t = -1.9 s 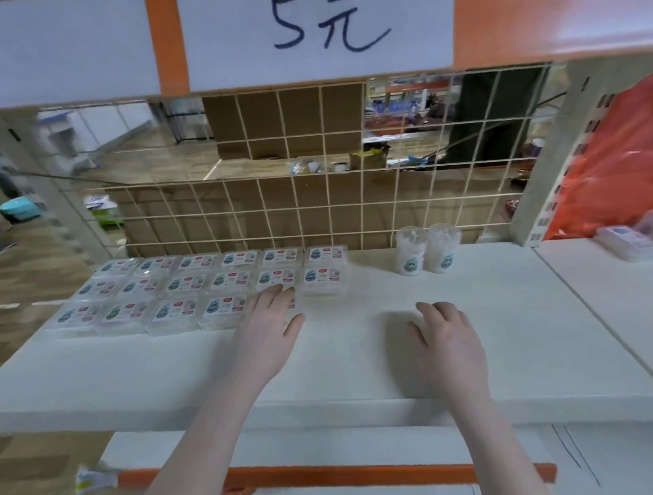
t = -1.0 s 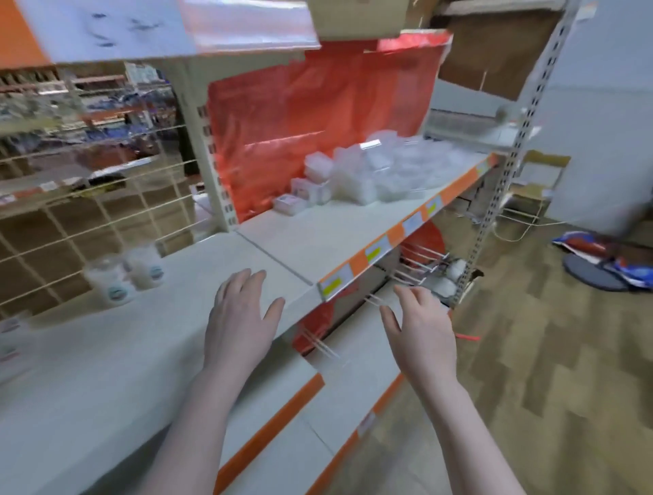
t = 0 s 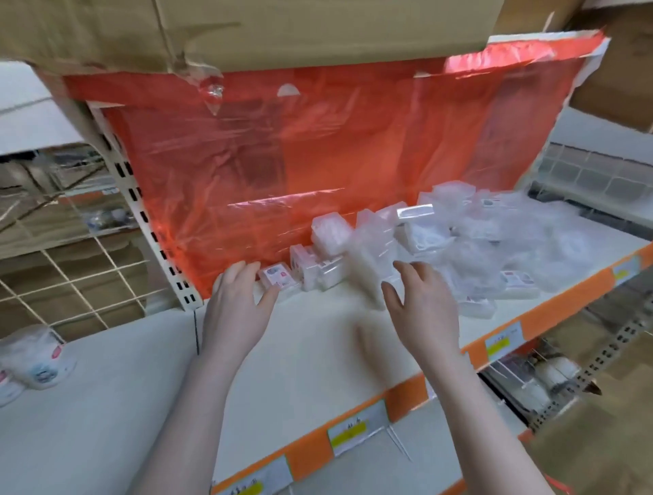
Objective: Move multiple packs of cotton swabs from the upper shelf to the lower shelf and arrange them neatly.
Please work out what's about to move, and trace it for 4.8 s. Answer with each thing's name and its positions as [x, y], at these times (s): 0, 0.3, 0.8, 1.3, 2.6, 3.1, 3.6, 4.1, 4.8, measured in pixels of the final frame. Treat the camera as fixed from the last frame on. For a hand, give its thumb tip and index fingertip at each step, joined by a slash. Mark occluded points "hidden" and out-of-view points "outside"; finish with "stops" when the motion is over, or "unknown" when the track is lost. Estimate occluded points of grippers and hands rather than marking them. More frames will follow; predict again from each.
clear plastic cotton swab box: [332, 233] [332, 233] [323, 226] [320, 232] [381, 231] [381, 235] [379, 246] [331, 305] outside
clear plastic cotton swab box: [278, 279] [278, 279] [278, 279] [278, 279] [289, 301] [291, 307] [291, 329] [236, 382] outside
left hand: [272, 282]/[256, 259] [255, 279]/[232, 262] [256, 294]/[226, 279] [256, 301]/[230, 287] [298, 313]/[289, 278] [301, 321]/[300, 283] [309, 337]/[292, 308] [263, 391]/[233, 345] outside
right hand: [388, 286]/[399, 268] [349, 246]/[356, 231] [316, 240]/[343, 219] [327, 240]/[336, 228] [383, 254]/[395, 212] [384, 260]/[394, 217] [387, 267]/[389, 223] [347, 322]/[336, 274] outside

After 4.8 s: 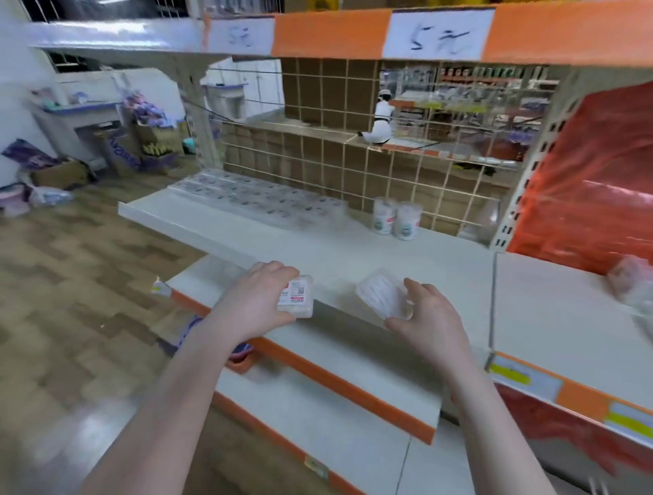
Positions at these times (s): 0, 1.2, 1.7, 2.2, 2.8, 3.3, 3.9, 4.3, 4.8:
clear plastic cotton swab box: [383, 295] [316, 241] [309, 237] [312, 237] [316, 236] [309, 227] [308, 228] [300, 220] [306, 224]
clear plastic cotton swab box: [294, 295] [258, 215] [250, 211] [243, 210] [242, 211] [236, 208] [240, 209] [221, 203] [141, 182]
left hand: [299, 310]/[303, 268] [264, 231]/[274, 205] [258, 229]/[270, 202] [251, 228]/[263, 201] [250, 229]/[261, 203] [246, 226]/[255, 200] [247, 228]/[253, 203] [229, 220]/[234, 196] [154, 200]/[167, 177]
right hand: [391, 316]/[401, 287] [320, 250]/[325, 239] [305, 242]/[314, 229] [319, 224]/[316, 219] [308, 240]/[323, 223] [308, 230]/[312, 218] [312, 237]/[311, 228] [293, 223]/[292, 217] [217, 211]/[214, 203]

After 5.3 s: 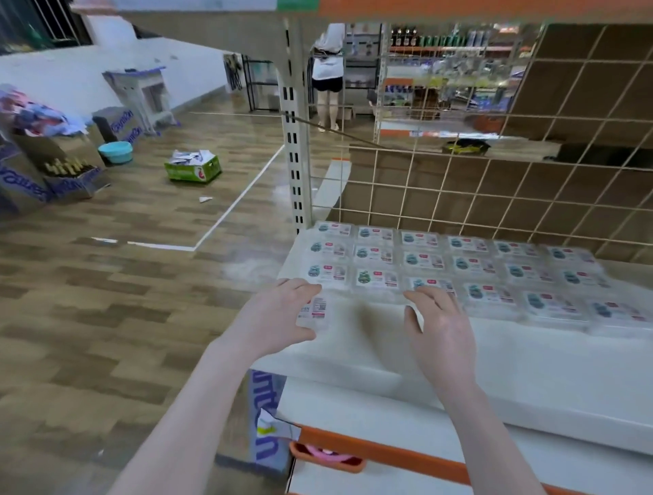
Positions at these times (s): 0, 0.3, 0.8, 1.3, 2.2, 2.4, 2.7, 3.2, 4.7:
clear plastic cotton swab box: [312, 309] [324, 303] [332, 304] [335, 303] [322, 306] [319, 305] [333, 315] [359, 334] hidden
left hand: [321, 323]/[326, 274] [331, 316]/[339, 269] [341, 315]/[347, 275] [325, 326]/[334, 298] [331, 313]/[341, 282] [336, 311]/[344, 277] [354, 323]/[359, 286] [610, 405]/[586, 346] outside
right hand: [414, 311]/[410, 298] [415, 314]/[411, 302] [416, 316]/[412, 304] [414, 320]/[408, 305] [424, 332]/[423, 323] [425, 336]/[428, 325] [463, 353]/[472, 342] outside outside

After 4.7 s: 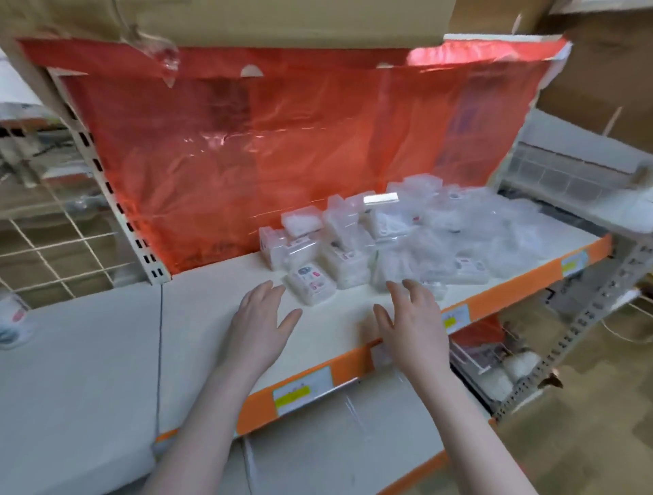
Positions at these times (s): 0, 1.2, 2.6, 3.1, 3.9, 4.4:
clear plastic cotton swab box: [311, 283] [319, 293] [283, 301] [279, 304] [266, 324] [182, 388]
clear plastic cotton swab box: [345, 255] [345, 255] [327, 249] [327, 248] [335, 264] [275, 328]
left hand: [297, 304]/[282, 278] [329, 300]/[322, 263] [295, 303]/[280, 269] [290, 307]/[276, 274] [288, 326]/[256, 292] [214, 392]/[172, 346]
right hand: [381, 314]/[395, 292] [380, 263]/[385, 243] [339, 257]/[338, 254] [337, 256]/[336, 242] [351, 272]/[345, 242] [295, 331]/[280, 306]

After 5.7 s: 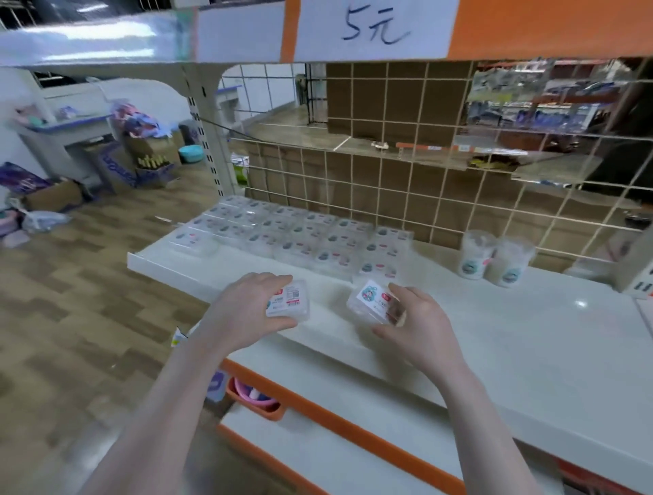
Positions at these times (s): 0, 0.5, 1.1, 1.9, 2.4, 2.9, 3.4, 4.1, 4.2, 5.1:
clear plastic cotton swab box: [288, 300] [205, 263] [148, 238] [150, 238] [150, 235] [179, 233] [241, 249] [248, 257] [249, 258] hidden
clear plastic cotton swab box: [374, 302] [240, 255] [140, 229] [151, 229] [154, 229] [160, 226] [160, 226] [160, 226] [160, 226] hidden
left hand: [302, 313]/[296, 265] [214, 275]/[218, 236] [150, 249]/[163, 216] [151, 248]/[165, 216] [153, 244]/[167, 214] [181, 243]/[197, 211] [242, 259]/[259, 230] [248, 264]/[263, 241] [247, 264]/[261, 242] [385, 318]/[401, 288]
right hand: [375, 323]/[386, 280] [285, 286]/[298, 250] [208, 260]/[219, 229] [223, 261]/[229, 246] [223, 269]/[227, 253] [265, 292]/[270, 276] [298, 282]/[310, 274] [300, 292]/[299, 289] [301, 292]/[300, 287] [480, 428]/[509, 431]

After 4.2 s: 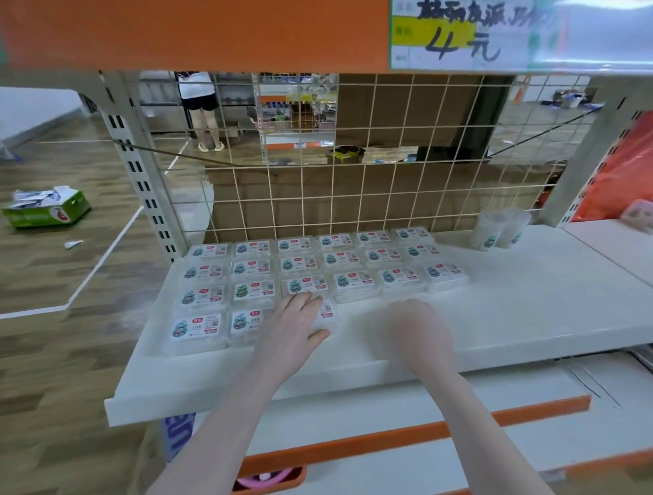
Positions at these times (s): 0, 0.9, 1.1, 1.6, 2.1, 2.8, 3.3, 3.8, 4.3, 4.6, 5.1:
clear plastic cotton swab box: hidden [644, 217] [644, 217] [644, 217] [644, 217] [644, 217] [644, 217] [644, 217] [643, 216] [637, 214] outside
left hand: [331, 322]/[323, 289] [532, 308]/[515, 277] [616, 306]/[595, 273] outside outside outside outside/[643, 207] outside/[638, 208] outside outside/[648, 210] outside
right hand: [396, 324]/[394, 319] [631, 354]/[646, 345] outside outside outside outside outside outside outside outside outside

